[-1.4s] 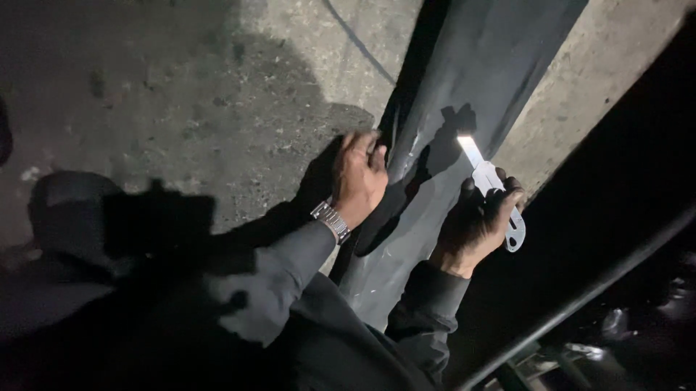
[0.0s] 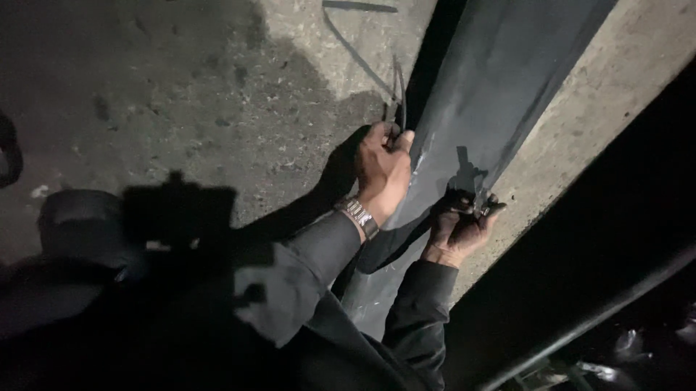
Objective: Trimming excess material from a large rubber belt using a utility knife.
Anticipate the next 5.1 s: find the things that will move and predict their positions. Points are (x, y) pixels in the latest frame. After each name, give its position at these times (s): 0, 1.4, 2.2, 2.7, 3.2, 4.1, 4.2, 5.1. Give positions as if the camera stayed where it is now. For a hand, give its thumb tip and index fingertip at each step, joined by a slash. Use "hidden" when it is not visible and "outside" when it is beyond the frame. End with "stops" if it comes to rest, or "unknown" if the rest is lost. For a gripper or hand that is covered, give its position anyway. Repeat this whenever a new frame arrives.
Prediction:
silver utility knife: (482, 204) (486, 290) (441, 216) (424, 226) (424, 236) (422, 276) (413, 267) (405, 267)
thin black rubber offcut: (400, 100) (391, 140) (390, 139) (390, 131) hidden hidden hidden hidden
left hand: (410, 133)/(398, 140) (401, 169)/(394, 158) (393, 149)/(381, 150) (388, 135)/(386, 132) unknown
right hand: (507, 206)/(491, 197) (522, 311)/(506, 285) (449, 208)/(448, 197) (411, 210)/(414, 201) (425, 237)/(427, 224) (426, 275)/(429, 260) (415, 263)/(416, 252) (398, 261)/(400, 251)

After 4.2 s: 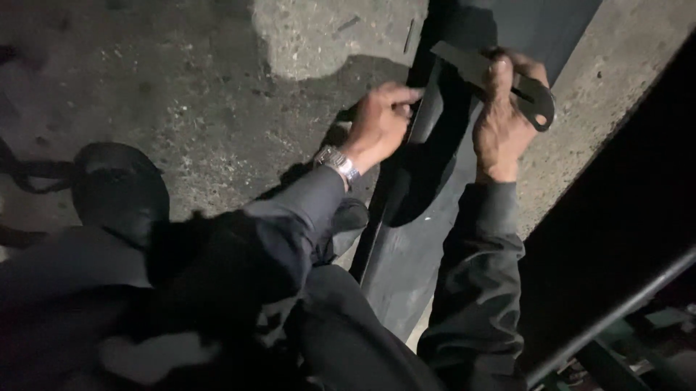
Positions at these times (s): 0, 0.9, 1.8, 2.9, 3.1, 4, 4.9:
silver utility knife: (500, 81) (487, 86) (480, 100) (466, 133) (465, 139) (453, 178) (493, 223)
left hand: (404, 107)/(420, 87) (438, 50)/(430, 50) (428, 55)/(431, 54) (413, 91)/(418, 85) (409, 96)/(415, 90) (403, 132)/(404, 126) (394, 154)/(407, 115)
right hand: (506, 65)/(503, 60) (478, 70)/(477, 67) (468, 76)/(469, 78) (457, 110)/(457, 111) (455, 118)/(454, 118) (440, 153)/(442, 158) (523, 230)/(503, 214)

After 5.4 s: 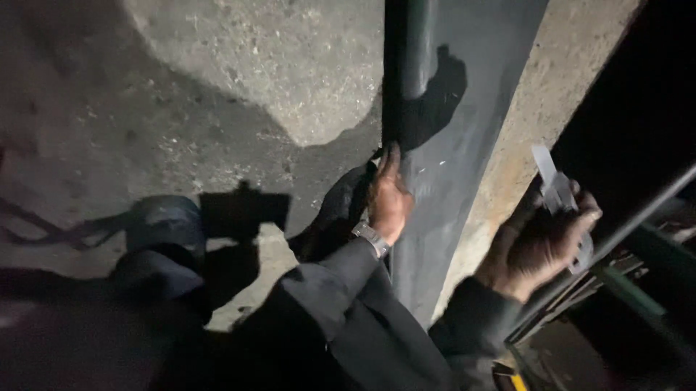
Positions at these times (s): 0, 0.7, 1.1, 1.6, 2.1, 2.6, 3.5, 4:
silver utility knife: (562, 204) (498, 252) (494, 220) (476, 183) (429, 185) (425, 189) (425, 199) (436, 184)
left hand: (400, 185)/(397, 143) (406, 175)/(384, 142) (423, 176)/(399, 143) (412, 191)/(400, 168) (375, 159)/(374, 137) (387, 137)/(392, 118) (386, 162)/(393, 145) (386, 147)/(395, 137)
right hand: (597, 222)/(584, 199) (522, 251)/(509, 237) (501, 222)/(503, 206) (485, 190)/(474, 170) (422, 185)/(428, 170) (408, 185)/(413, 171) (411, 192)/(416, 181) (422, 180)/(429, 166)

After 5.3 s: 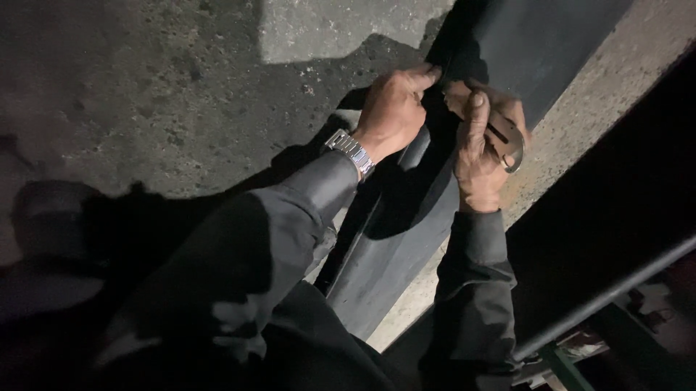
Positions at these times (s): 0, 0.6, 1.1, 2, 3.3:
silver utility knife: (487, 124) (472, 153) (461, 178) (434, 214) (433, 249)
left hand: (421, 92)/(437, 68) (405, 120)/(423, 99) (398, 141)/(415, 117) (380, 173)/(397, 155) (396, 177)/(409, 133)
right hand: (481, 93)/(476, 89) (459, 128)/(458, 122) (451, 152)/(447, 145) (426, 193)/(423, 183) (440, 246)/(437, 238)

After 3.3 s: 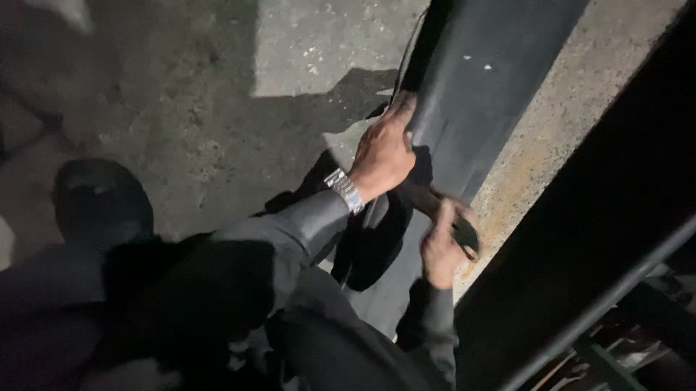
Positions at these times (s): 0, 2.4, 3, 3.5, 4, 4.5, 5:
silver utility knife: (442, 212) (369, 287) (394, 289) (390, 294) (482, 318) (437, 215) (426, 217)
long black rubber edge strip: (400, 78) (400, 78) (400, 78) (400, 78) (392, 148) (390, 168) (391, 171)
left hand: (399, 144)/(408, 100) (419, 166)/(387, 123) (384, 191)/(381, 186) (365, 172)/(356, 175) (393, 157)/(391, 157) (389, 168)/(388, 160) (381, 166)/(387, 155)
right hand: (449, 207)/(445, 203) (380, 300)/(373, 293) (414, 290)/(406, 284) (414, 293)/(403, 287) (490, 313)/(469, 292) (439, 210)/(439, 200) (415, 211)/(420, 196)

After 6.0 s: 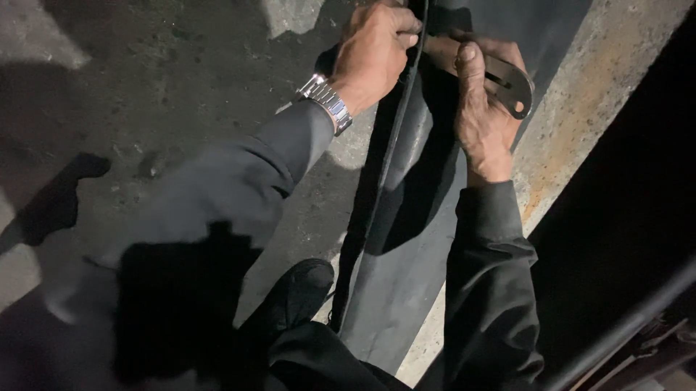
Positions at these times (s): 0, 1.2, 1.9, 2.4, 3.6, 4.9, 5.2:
silver utility knife: (485, 72) (475, 110) (468, 128) (461, 148) (449, 171) (452, 160) (448, 159)
long black rubber edge strip: (416, 61) (411, 88) (406, 97) (403, 112) (391, 101) (397, 133) (395, 134)
left hand: (408, 33)/(418, 25) (397, 68)/(410, 59) (395, 86)/(405, 79) (387, 106)/(399, 99) (391, 108)/(419, 52) (385, 123)/(392, 111) (384, 122)/(390, 114)
right hand: (467, 49)/(463, 43) (459, 89)/(458, 85) (453, 108)/(453, 100) (446, 130)/(445, 123) (439, 153)/(440, 148) (441, 140)/(440, 138) (434, 142)/(435, 139)

